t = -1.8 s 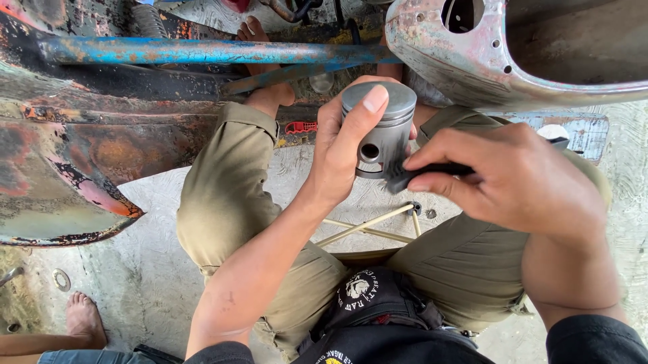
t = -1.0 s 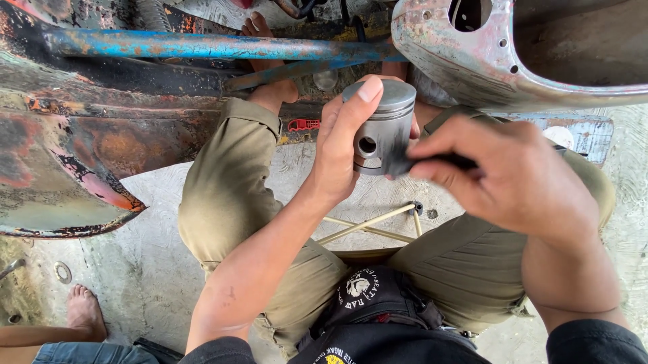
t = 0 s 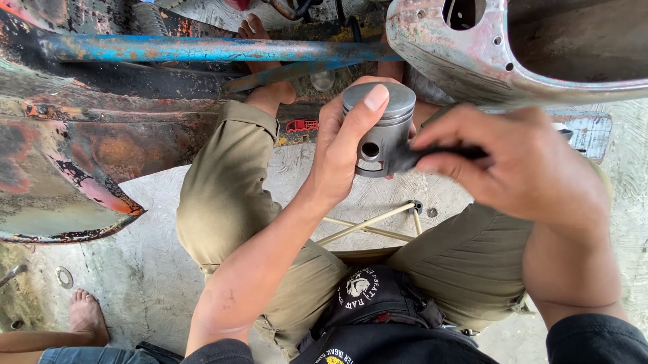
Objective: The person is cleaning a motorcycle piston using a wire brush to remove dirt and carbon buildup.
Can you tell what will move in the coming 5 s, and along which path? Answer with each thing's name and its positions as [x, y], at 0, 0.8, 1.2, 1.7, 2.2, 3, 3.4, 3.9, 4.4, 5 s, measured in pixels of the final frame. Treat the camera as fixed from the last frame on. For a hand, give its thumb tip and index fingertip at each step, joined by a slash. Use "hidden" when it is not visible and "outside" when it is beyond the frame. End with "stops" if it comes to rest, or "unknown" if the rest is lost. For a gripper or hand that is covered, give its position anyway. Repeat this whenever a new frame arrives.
black wire brush: [461, 152] [445, 179] [447, 174] [450, 173] [464, 155] [447, 174] [467, 152] [447, 177] [456, 162] [452, 167]
left hand: [380, 95]/[403, 97] [387, 102]/[403, 100] [391, 110]/[406, 106] [389, 109]/[405, 107] [391, 111]/[408, 107] [383, 105]/[402, 106] stops
right hand: [421, 162]/[423, 139] [410, 188]/[406, 173] [416, 184]/[410, 167] [412, 187]/[408, 168] [423, 174]/[422, 154] [413, 187]/[408, 165] [422, 171]/[421, 151] [410, 189]/[405, 169] [417, 179]/[415, 158] [413, 183]/[410, 164]

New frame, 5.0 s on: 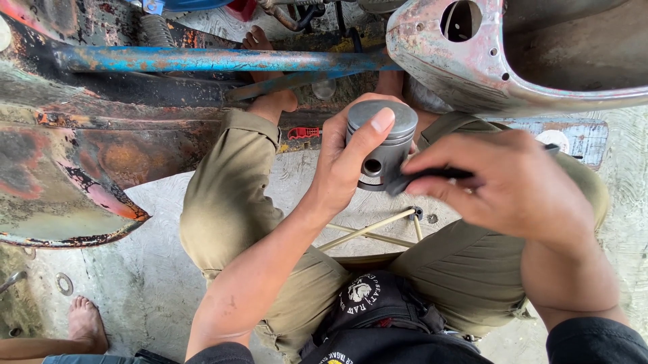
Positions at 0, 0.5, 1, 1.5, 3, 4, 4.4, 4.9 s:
gray metal piston: [381, 144] [381, 144] [379, 143] [379, 144] [376, 141] [368, 141] stops
black wire brush: [451, 173] [457, 164] [443, 180] [447, 174] [447, 162] [427, 179] [430, 174] [427, 181]
left hand: [386, 116]/[404, 116] [387, 116]/[404, 117] [386, 116]/[404, 117] [385, 116]/[402, 114] [381, 114]/[397, 116] [373, 111]/[389, 117] stops
right hand: [413, 189]/[410, 170] [416, 183]/[415, 161] [407, 192]/[403, 172] [410, 186]/[409, 166] [406, 181]/[406, 154] [390, 187]/[392, 165] [396, 183]/[396, 158] [392, 192]/[393, 169]

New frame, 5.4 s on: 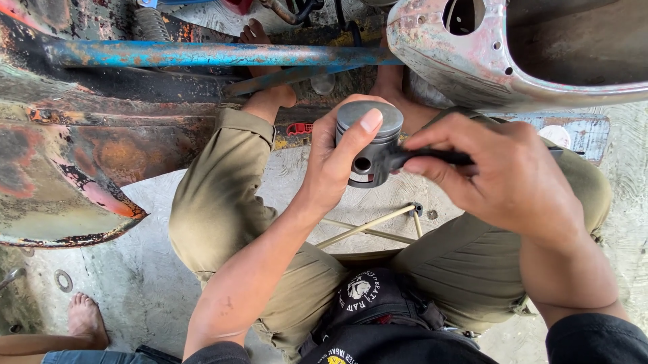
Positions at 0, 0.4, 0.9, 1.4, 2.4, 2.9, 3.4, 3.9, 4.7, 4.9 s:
black wire brush: [448, 156] [446, 162] [442, 165] [433, 175] [438, 168] [449, 160] [432, 176] [455, 143] [449, 144] [447, 135]
left hand: [374, 114]/[392, 117] [376, 114]/[392, 116] [378, 115]/[393, 117] [374, 113]/[393, 116] [373, 113]/[392, 116] [376, 114]/[395, 117] [369, 110]/[389, 115] [370, 110]/[391, 113] [353, 110]/[384, 113] [352, 108]/[384, 112]
right hand: [406, 171]/[407, 149] [402, 178]/[402, 154] [405, 176]/[404, 152] [397, 186]/[396, 166] [397, 180]/[398, 159] [406, 175]/[407, 152] [395, 183]/[394, 161] [416, 153]/[417, 132] [416, 136]/[422, 126] [415, 129]/[418, 124]

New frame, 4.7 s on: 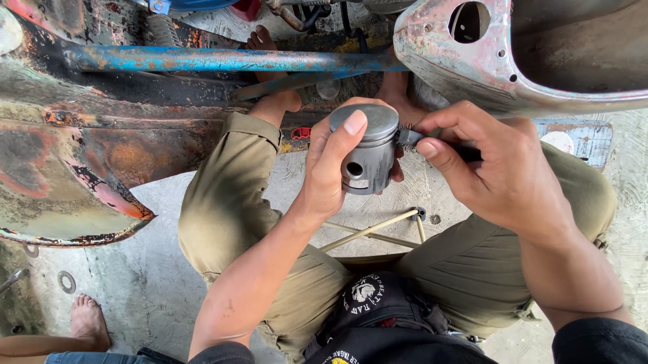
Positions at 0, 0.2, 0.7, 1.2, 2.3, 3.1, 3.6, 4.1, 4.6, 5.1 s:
gray metal piston: [366, 148] [364, 146] [368, 146] [367, 145] [369, 144] [382, 131] [377, 127] [383, 126] [377, 126] [376, 126]
black wire brush: [454, 149] [452, 141] [455, 147] [454, 138] [453, 137] [463, 137] [459, 137] [466, 127] [452, 138] [451, 134]
left hand: [361, 116]/[391, 118] [360, 114]/[390, 117] [364, 113]/[392, 117] [365, 114]/[392, 117] [369, 112]/[391, 115] [414, 146]/[392, 95] [419, 145]/[374, 99] [418, 143]/[378, 86] [418, 143]/[368, 83] [418, 139]/[367, 91]
right hand: [422, 141]/[427, 131] [420, 134]/[423, 129] [422, 137]/[424, 135] [423, 128]/[424, 126] [422, 127]/[425, 124] [432, 126]/[435, 117] [426, 126]/[431, 116] [433, 114]/[440, 109] [421, 126]/[425, 112] [422, 121]/[430, 109]

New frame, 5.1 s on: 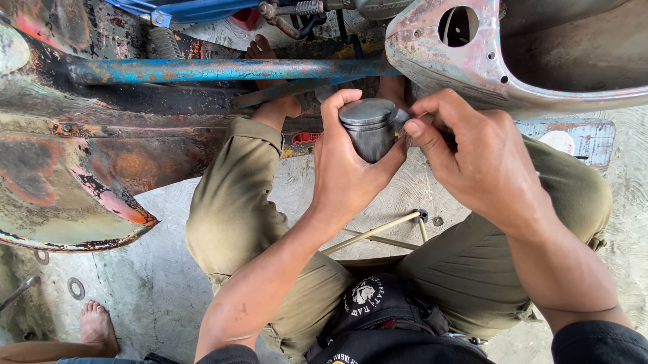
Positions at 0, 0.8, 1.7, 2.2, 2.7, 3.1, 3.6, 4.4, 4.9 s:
gray metal piston: [369, 129] [386, 126] [379, 134] [374, 145] stops
black wire brush: [442, 135] [466, 128] [458, 137] [447, 144] [448, 144] [446, 147] [423, 181] [444, 158] [441, 159]
left hand: [409, 141]/[360, 96] [418, 147]/[375, 65] [417, 152]/[387, 97] [354, 106]/[384, 106] [356, 107]/[384, 108] [357, 107]/[384, 109] [361, 107]/[384, 110] [364, 107]/[387, 111] [358, 107]/[384, 112]
right hand: [414, 124]/[421, 112] [435, 114]/[438, 109] [423, 132]/[423, 117] [413, 144]/[412, 125] [406, 155]/[408, 136] [404, 157]/[409, 136] [386, 191]/[386, 172] [406, 167]/[409, 145] [401, 170]/[403, 148]

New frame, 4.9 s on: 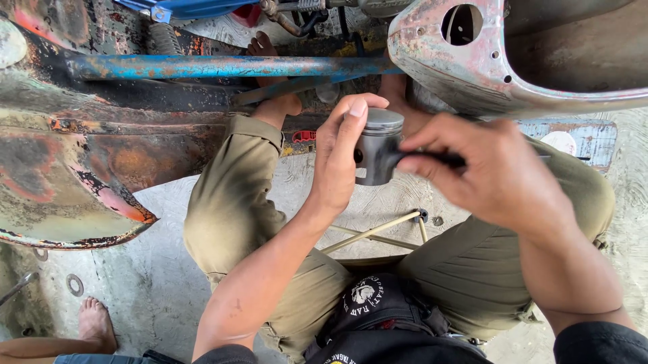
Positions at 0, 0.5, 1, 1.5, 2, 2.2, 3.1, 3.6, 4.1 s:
black wire brush: [443, 159] [437, 164] [445, 150] [428, 174] [443, 163] [439, 163] [441, 164] [443, 157] [435, 168]
right hand: [403, 169]/[404, 147] [399, 173]/[401, 152] [404, 161]/[407, 137] [393, 182]/[394, 160] [403, 174]/[405, 150] [401, 174]/[403, 155] [403, 175]/[404, 154] [402, 170]/[404, 144] [400, 178]/[399, 154]

